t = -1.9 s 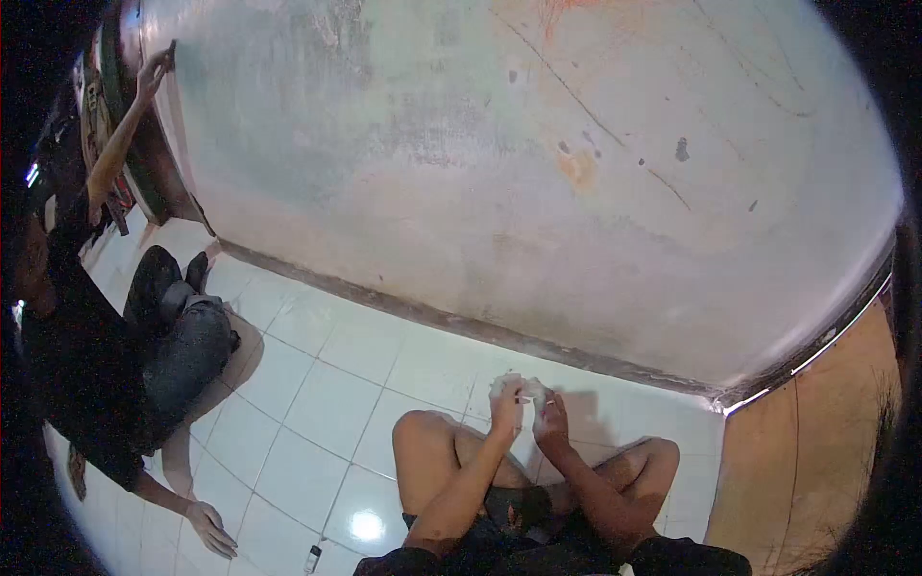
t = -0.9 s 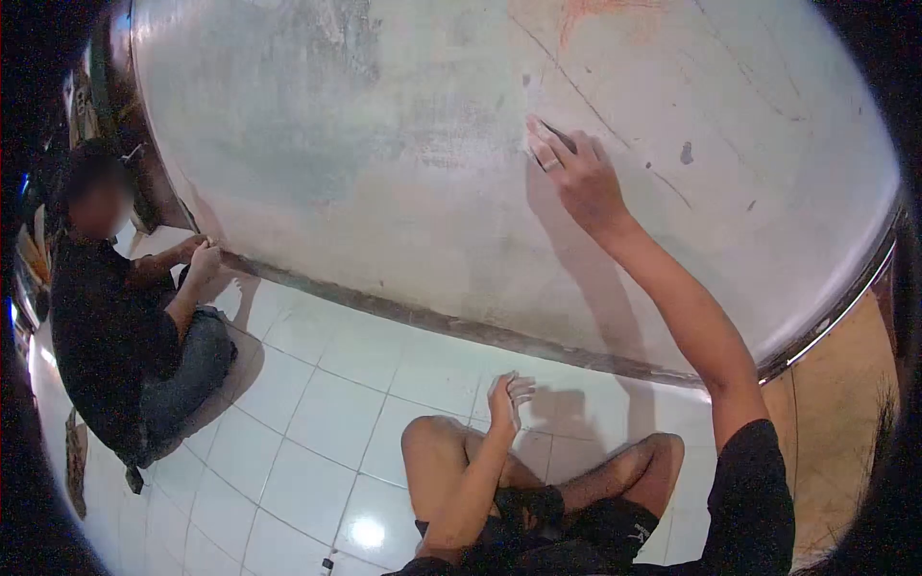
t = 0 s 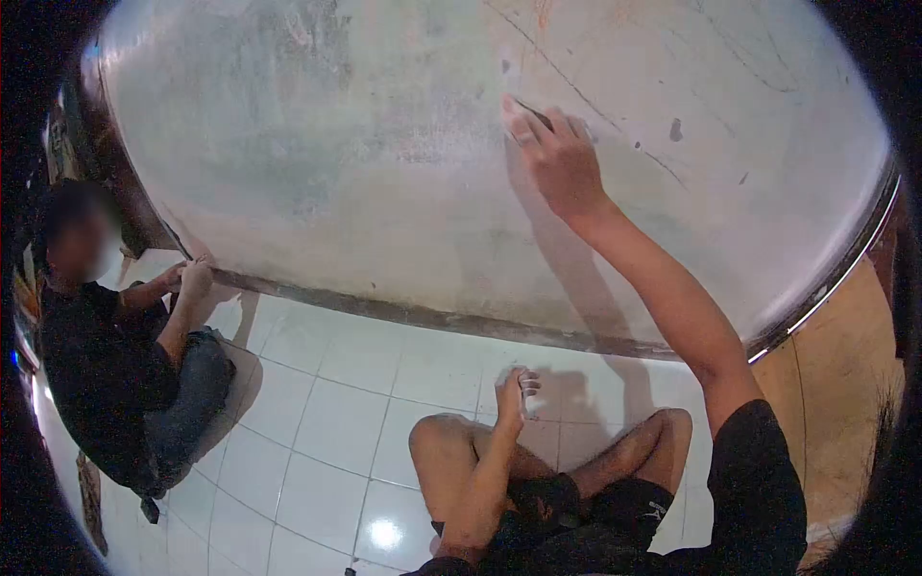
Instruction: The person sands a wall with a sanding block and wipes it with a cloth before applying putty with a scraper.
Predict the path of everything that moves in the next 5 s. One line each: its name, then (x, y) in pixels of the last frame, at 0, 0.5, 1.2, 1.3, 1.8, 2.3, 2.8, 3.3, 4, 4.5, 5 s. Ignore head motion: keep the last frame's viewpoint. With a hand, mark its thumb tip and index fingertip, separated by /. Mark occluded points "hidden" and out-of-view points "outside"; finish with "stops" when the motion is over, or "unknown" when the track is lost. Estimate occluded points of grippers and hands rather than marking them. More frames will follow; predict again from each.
flat black-edged scraper coated in white putty: (527, 117) (540, 140) (533, 134) (522, 120) (523, 112) (512, 75) (500, 38) (514, 50) (511, 40) (504, 36) outside
right hand: (532, 141)/(515, 112) (545, 164)/(531, 134) (535, 157)/(521, 122) (526, 148)/(511, 113) (521, 136)/(512, 117) (519, 94)/(489, 71) (516, 61)/(496, 47) (527, 74)/(506, 59) (529, 63)/(494, 46) (517, 58)/(485, 38) (515, 11)/outside

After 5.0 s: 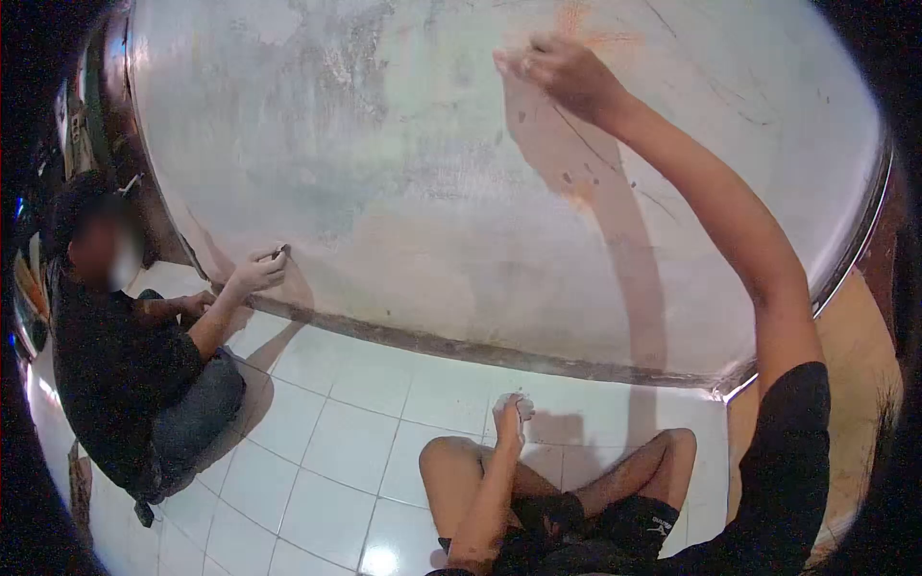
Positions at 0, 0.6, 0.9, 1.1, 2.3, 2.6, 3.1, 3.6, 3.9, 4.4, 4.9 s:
flat black-edged scraper coated in white putty: (516, 56) (522, 82) (520, 75) (515, 58) (521, 28) (518, 35) (520, 41) (591, 423) (610, 416) (596, 427) (594, 435)
small dark-handled putty knife loaded with putty: (516, 408) (516, 412) (514, 410) (514, 410) (512, 413) (513, 411) (514, 409) (518, 410) (543, 418) (568, 432) (579, 441)
left hand: (518, 396)/(524, 397) (518, 402)/(521, 402) (513, 397)/(520, 399) (516, 400)/(521, 400) (511, 401)/(516, 401) (512, 399)/(519, 399) (515, 397)/(519, 396) (523, 400)/(525, 403) (548, 413)/(543, 415) (570, 429)/(564, 427) (582, 442)/(577, 441)
right hand: (533, 75)/(506, 56) (539, 97)/(509, 85) (533, 88)/(509, 72) (524, 77)/(507, 60) (531, 41)/(508, 23) (535, 55)/(509, 34) (528, 53)/(511, 40) (596, 433)/(581, 421) (611, 431)/(610, 417) (595, 433)/(594, 420) (594, 446)/(587, 432)

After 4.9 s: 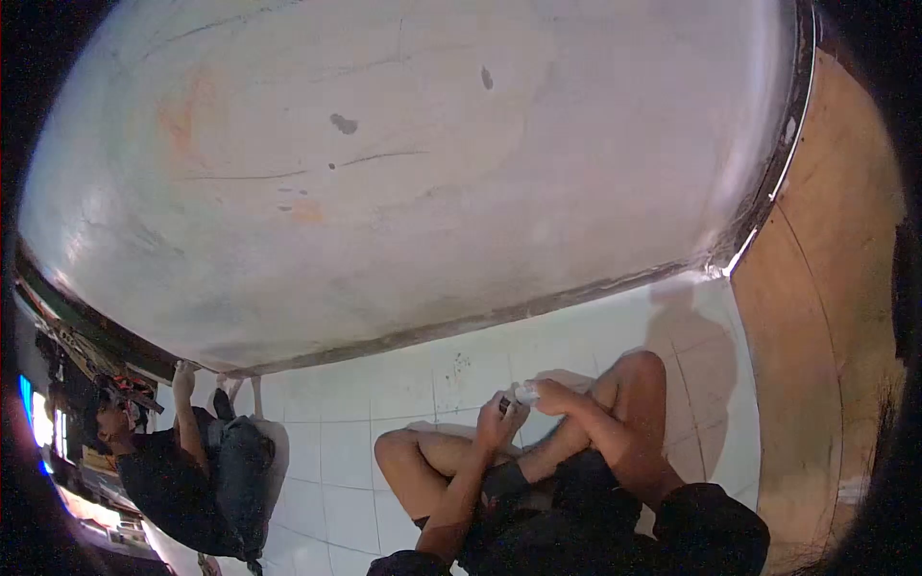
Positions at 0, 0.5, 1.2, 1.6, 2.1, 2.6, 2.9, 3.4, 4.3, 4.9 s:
flat black-edged scraper coated in white putty: (527, 392) (527, 376) (536, 167) (561, 132) (547, 148) (559, 107) (549, 138) (568, 85) (574, 55) (534, 274)
left hand: (513, 403)/(509, 402) (499, 399)/(495, 395) (503, 396)/(501, 398) stops
right hand: (528, 405)/(519, 389) (530, 388)/(518, 371) (551, 172)/(526, 163) (583, 148)/(567, 135) (569, 165)/(554, 152) (571, 120)/(570, 111) (566, 149)/(562, 149) (586, 95)/(578, 86) (568, 83)/(572, 72) (550, 282)/(524, 271)

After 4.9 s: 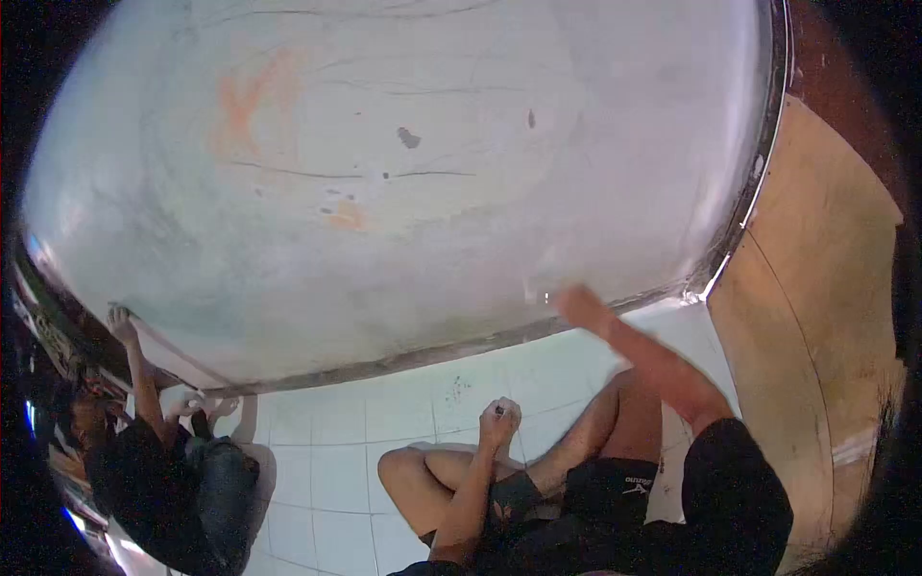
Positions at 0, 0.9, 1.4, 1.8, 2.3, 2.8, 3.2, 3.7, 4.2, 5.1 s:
flat black-edged scraper coated in white putty: (542, 294) (518, 403) (520, 384) (524, 372) (516, 381) (516, 386) (506, 386) (504, 383) (510, 387) (471, 347)
small dark-handled putty knife loaded with putty: (504, 410) (500, 412) (505, 399) (504, 392) (491, 395) (494, 401) (485, 400) (489, 404) (502, 413) (461, 394)
left hand: (509, 407)/(511, 411) (508, 408)/(513, 414) (508, 395)/(506, 394) (510, 386)/(510, 384) (497, 389)/(496, 393) (498, 393)/(504, 393) (486, 390)/(493, 390) (492, 395)/(498, 392) (498, 398)/(509, 396) (467, 390)/(469, 393)
right hand: (556, 301)/(534, 290) (514, 416)/(507, 402) (516, 389)/(517, 376) (517, 379)/(518, 369) (515, 384)/(513, 374) (509, 395)/(508, 383) (500, 394)/(498, 388) (496, 394)/(495, 388) (498, 391)/(496, 387) (474, 346)/(462, 341)

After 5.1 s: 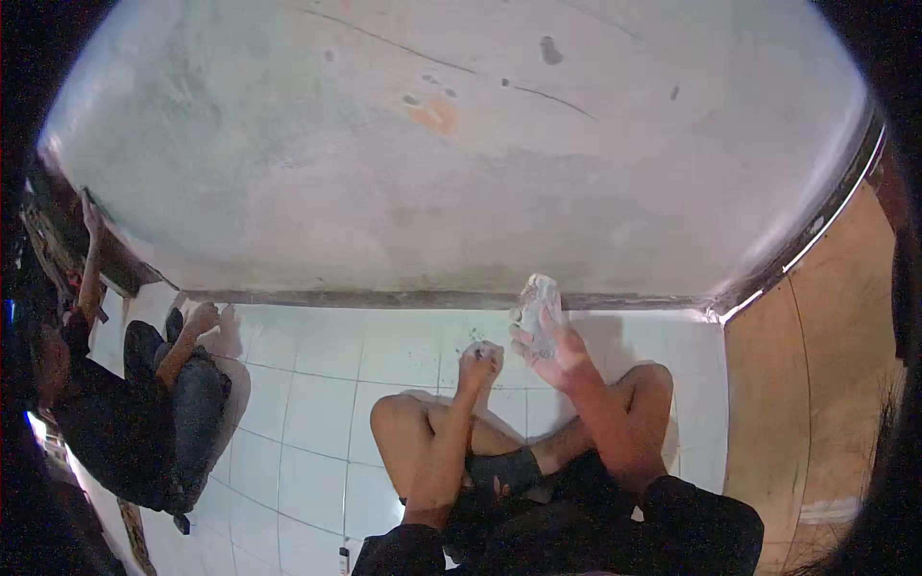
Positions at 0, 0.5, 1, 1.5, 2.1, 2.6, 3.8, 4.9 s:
flat black-edged scraper coated in white putty: (540, 310) (572, 279) (573, 164) (608, 179) (594, 172) (589, 172) (509, 158) (469, 152)
small dark-handled putty knife loaded with putty: (483, 353) (485, 354) (485, 356) (490, 363) (491, 362) (515, 366) stops
left hand: (491, 349)/(492, 353) (494, 353)/(496, 353) (494, 353)/(495, 356) (497, 359)/(496, 360) (500, 362)/(497, 362) (525, 367)/(519, 367) stops
right hand: (546, 310)/(528, 300) (549, 276)/(557, 255) (595, 182)/(570, 150) (633, 195)/(607, 162) (621, 180)/(588, 154) (610, 183)/(582, 159) (539, 179)/(507, 144) (503, 170)/(469, 142)

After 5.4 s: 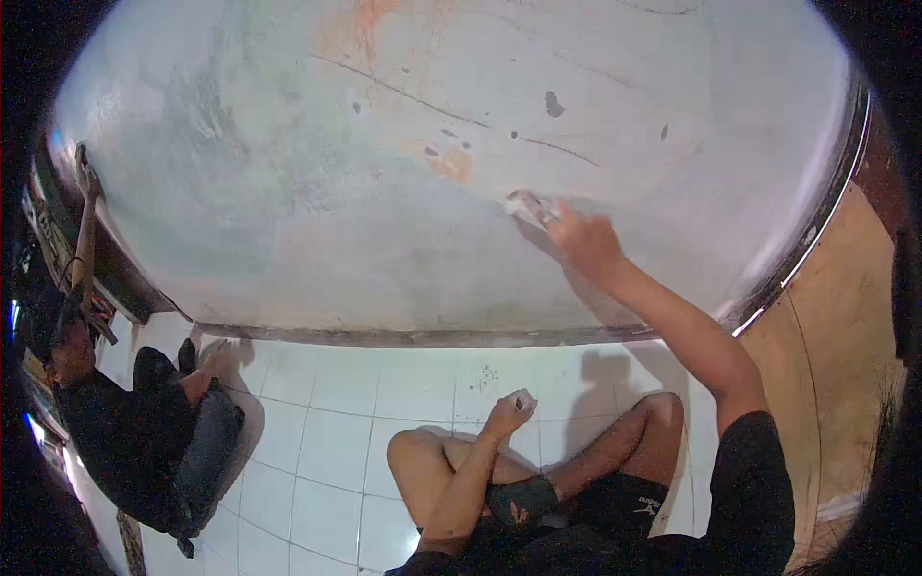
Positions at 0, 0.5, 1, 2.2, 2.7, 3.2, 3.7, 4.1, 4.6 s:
flat black-edged scraper coated in white putty: (529, 209) (565, 217) (498, 206) (498, 199) (574, 213) (506, 199) (580, 219) (642, 225) (569, 216)
right hand: (558, 229)/(542, 207) (594, 232)/(566, 205) (525, 227)/(505, 200) (536, 221)/(502, 190) (597, 232)/(578, 204) (534, 229)/(525, 214) (602, 244)/(589, 218) (657, 256)/(656, 232) (590, 234)/(569, 208)

